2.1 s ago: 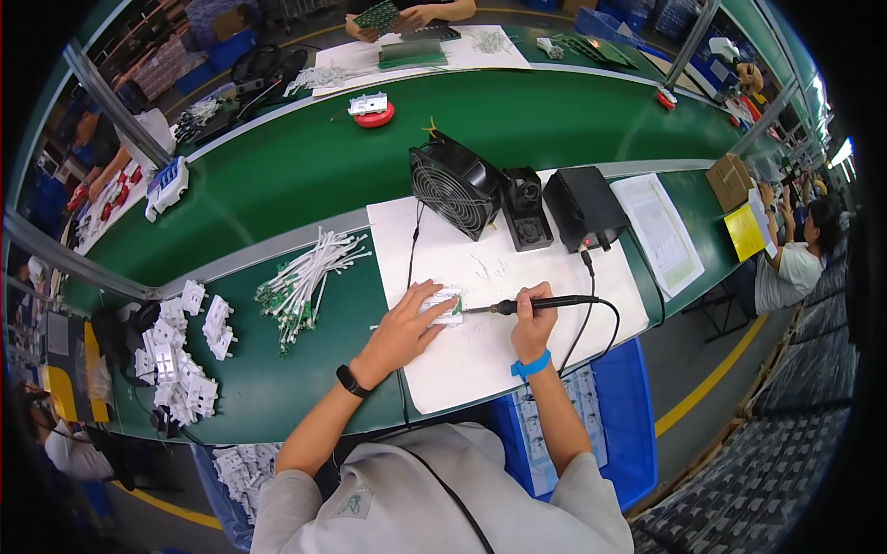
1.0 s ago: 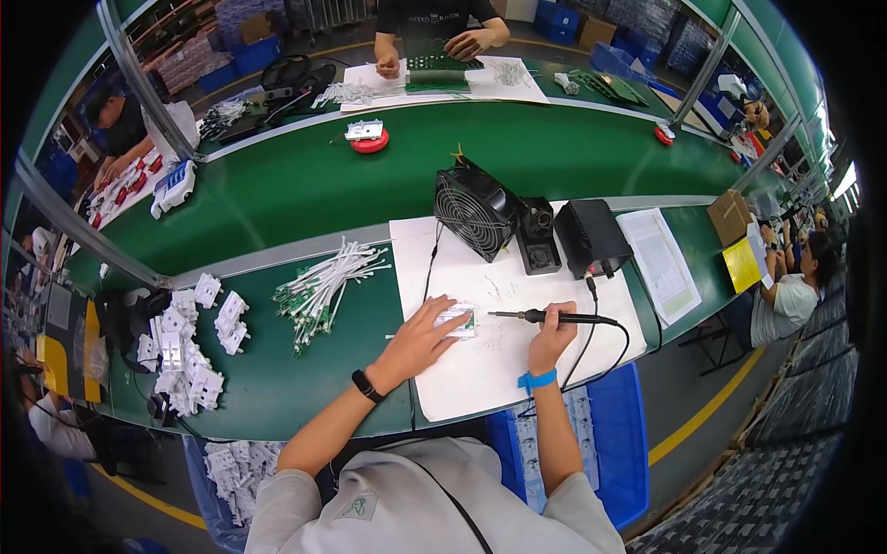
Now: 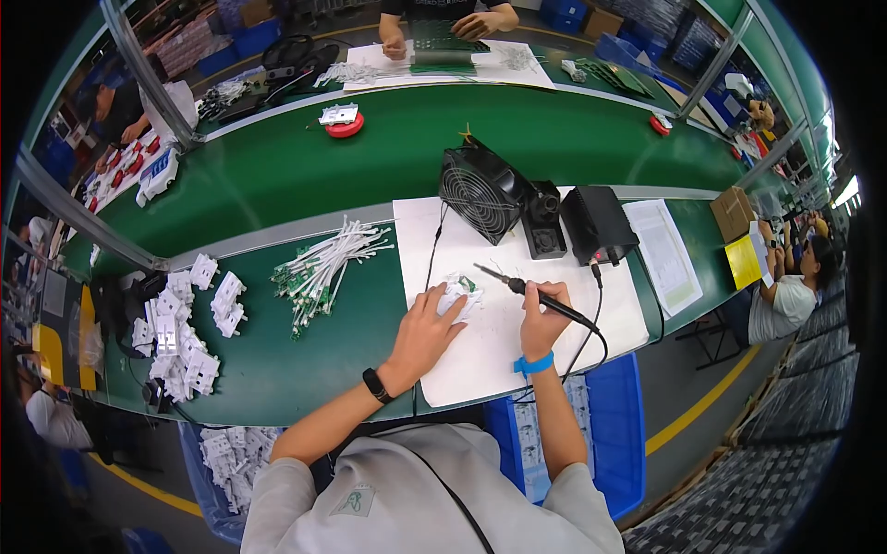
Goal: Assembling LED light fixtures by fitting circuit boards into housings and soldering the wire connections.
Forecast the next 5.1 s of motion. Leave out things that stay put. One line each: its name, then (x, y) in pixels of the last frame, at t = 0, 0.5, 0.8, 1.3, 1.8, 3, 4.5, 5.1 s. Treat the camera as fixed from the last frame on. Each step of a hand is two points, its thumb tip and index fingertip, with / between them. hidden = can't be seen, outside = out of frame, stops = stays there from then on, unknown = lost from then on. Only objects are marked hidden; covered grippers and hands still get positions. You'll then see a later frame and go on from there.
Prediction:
black soldering iron: (529, 291) (507, 303) (506, 302) (505, 304) (524, 312) (518, 319) (558, 203) (560, 201)
white housing with circuit board: (462, 295) (443, 287) stops
left hand: (461, 325)/(463, 297) (467, 325)/(460, 297) (468, 325)/(460, 299) (468, 325)/(462, 299) (466, 327)/(457, 304) (449, 321)/(446, 310) stops
right hand: (526, 281)/(534, 291) (505, 293)/(515, 306) (502, 292)/(514, 304) (502, 296)/(513, 306) (534, 301)/(539, 315) (524, 308)/(532, 322) (552, 196)/(558, 200) (554, 197)/(558, 202)

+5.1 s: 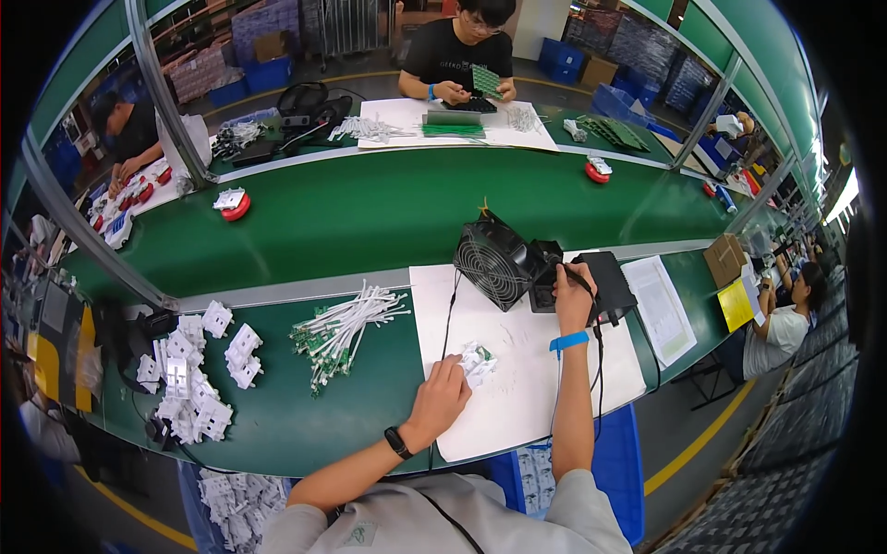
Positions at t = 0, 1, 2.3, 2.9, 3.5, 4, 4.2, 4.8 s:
white housing with circuit board: (477, 363) (470, 392) (176, 292) stops
white plastic housing: (243, 343) (243, 343) (246, 344) (244, 352) (356, 356) (375, 365) stops
small green circuit board with white wire: hidden hidden hidden (349, 284) (423, 321) (430, 332) stops
left hand: (463, 381)/(458, 374) (459, 385)/(446, 341) (260, 349)/(242, 325) (268, 348)/(237, 321) (362, 349)/(362, 316) (374, 356)/(384, 334) (377, 363)/(391, 340) (377, 363)/(385, 339)
right hand: (560, 264)/(563, 268) (542, 334)/(539, 334) (327, 305)/(332, 296) (337, 284)/(344, 275) (417, 324)/(417, 317) (429, 334)/(429, 325) stops

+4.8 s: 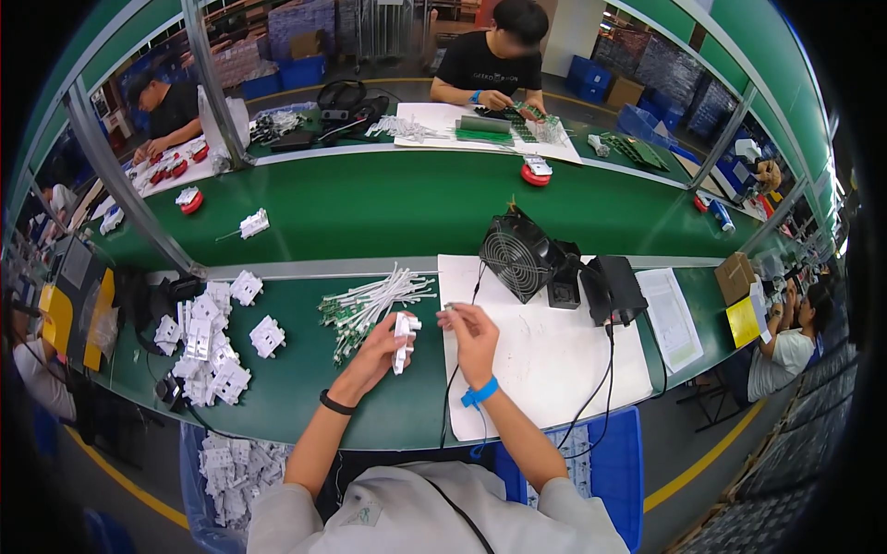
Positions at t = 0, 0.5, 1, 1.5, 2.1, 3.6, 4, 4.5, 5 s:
white plastic housing: (403, 341) (397, 352) (398, 377) (437, 378) (460, 363) (507, 350) stops
small green circuit board with white wire: (449, 312) (441, 334) (445, 390) (465, 395) (475, 384) (509, 346) stops
left hand: (403, 337)/(412, 317) (388, 324)/(431, 341) (397, 342)/(428, 385) (453, 376)/(454, 355) (457, 361)/(459, 339) (505, 361)/(508, 330) (500, 372)/(510, 339) stops
right hand: (449, 313)/(449, 306) (436, 337)/(439, 330) (427, 360)/(426, 350) (454, 368)/(453, 372) (474, 370)/(470, 361) (569, 263)/(578, 265) (573, 259)/(580, 261) (578, 262)/(581, 265) (592, 267)/(594, 267)

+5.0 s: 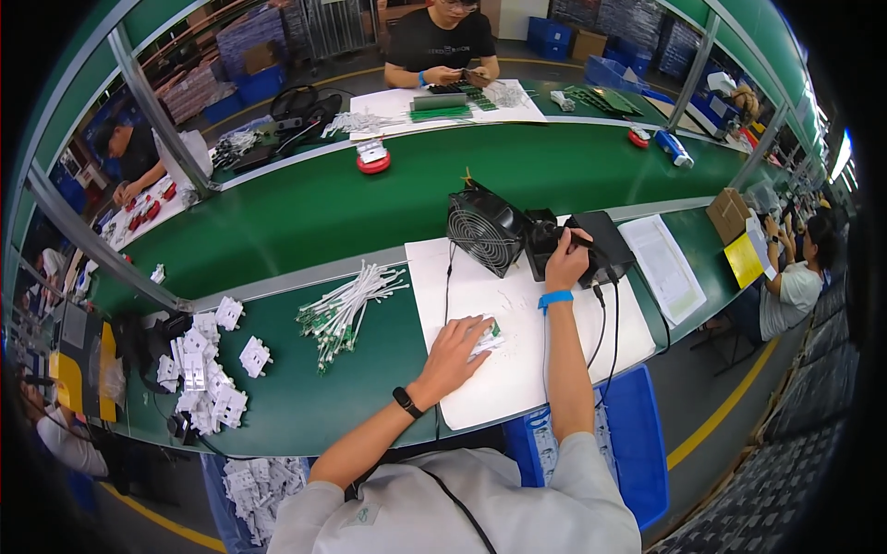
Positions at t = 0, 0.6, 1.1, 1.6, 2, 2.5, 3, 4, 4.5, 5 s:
black soldering iron: (571, 238) (553, 303) (543, 302) (542, 300) (541, 300) (541, 304) (542, 305) (533, 309) (525, 306) (525, 307)
white plastic housing: (486, 337) (478, 317) (477, 311) (478, 312) (477, 311) (470, 305) (470, 305) (479, 304) stops
small green circuit board with white wire: (495, 330) (487, 315) (486, 307) (487, 308) (487, 307) (480, 303) (480, 303) (484, 291) stops
left hand: (485, 352)/(491, 319) (475, 334)/(483, 314) (476, 329)/(482, 308) (476, 329)/(482, 308) (476, 328)/(483, 307) (469, 324)/(477, 305) (468, 324)/(476, 305) (482, 332)/(477, 308) (481, 333)/(478, 309) unknown
right hand: (567, 228)/(570, 228) (550, 298)/(552, 296) (541, 297)/(541, 298) (539, 295)/(539, 296) (539, 295)/(539, 296) (534, 299)/(537, 300) (534, 300)/(537, 301) (526, 301)/(537, 305) (518, 299)/(527, 305) (516, 299)/(525, 306)

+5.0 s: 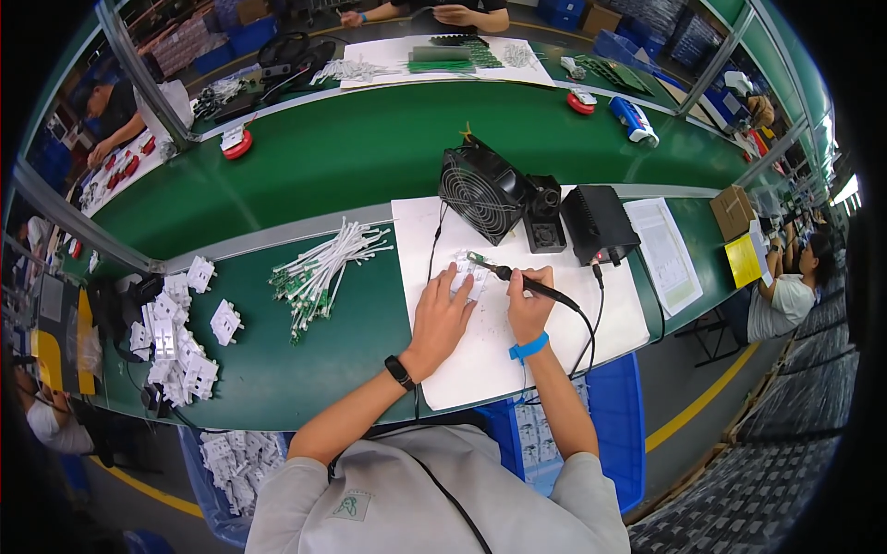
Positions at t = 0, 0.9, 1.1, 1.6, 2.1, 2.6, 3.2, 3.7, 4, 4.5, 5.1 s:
black soldering iron: (520, 280) (531, 281) (532, 279) (553, 279) (560, 203) (562, 190) (551, 195) (559, 217) stops
white plastic housing: (470, 272) (461, 270) (460, 270) (459, 271) (437, 294) (423, 315) (409, 323) (258, 178) (246, 199) (115, 274) (115, 274)
small green circuit board with white wire: (477, 257) (469, 255) (467, 255) (464, 257) (444, 275) (432, 298) (419, 308) (256, 171) (249, 198) (119, 286) (119, 286)
right hand: (510, 270)/(519, 278) (531, 270)/(539, 280) (531, 270)/(537, 277) (559, 268)/(562, 275) (562, 196)/(567, 205) (555, 186)/(566, 192) (547, 195)/(556, 196) (516, 231)/(555, 217) (518, 228)/(562, 210) (544, 233)/(581, 214) (528, 296)/(559, 273)

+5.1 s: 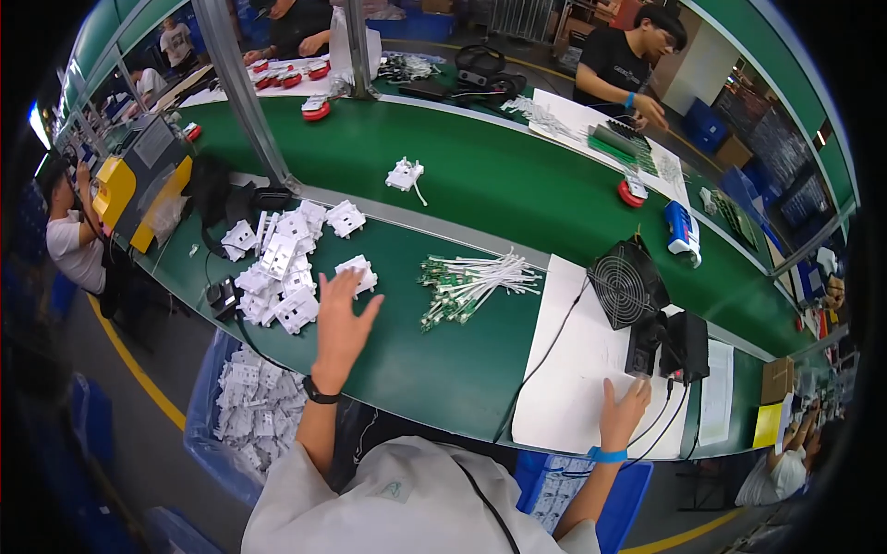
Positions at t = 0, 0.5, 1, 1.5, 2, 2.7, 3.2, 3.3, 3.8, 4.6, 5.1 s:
white plastic housing: (358, 276) (354, 275) (352, 295) (390, 291) (388, 302) (419, 340) (428, 353) (430, 358) (470, 327) (567, 313) (557, 335)
small green circuit board with white wire: hidden hidden (449, 230) (463, 262) (435, 300) (453, 332) (473, 358) (475, 366) (503, 350) (588, 322) (573, 330)
left hand: (380, 298)/(363, 271) (374, 291)/(349, 258) (374, 302)/(340, 273) (379, 282)/(375, 273) (377, 279)/(403, 284) (412, 289)/(438, 345) (435, 306)/(449, 364) (438, 309)/(455, 368) (487, 324)/(476, 316) (581, 313)/(570, 314) (573, 325)/(568, 311)
right hand: (611, 380)/(642, 371) (430, 267)/(435, 257) (444, 228)/(451, 225) (459, 256)/(461, 254) (438, 278)/(439, 284) (459, 320)/(463, 315) (453, 333)/(454, 325) (454, 335)/(454, 327) (503, 321)/(503, 313) (576, 333)/(578, 335) (593, 354)/(602, 349)

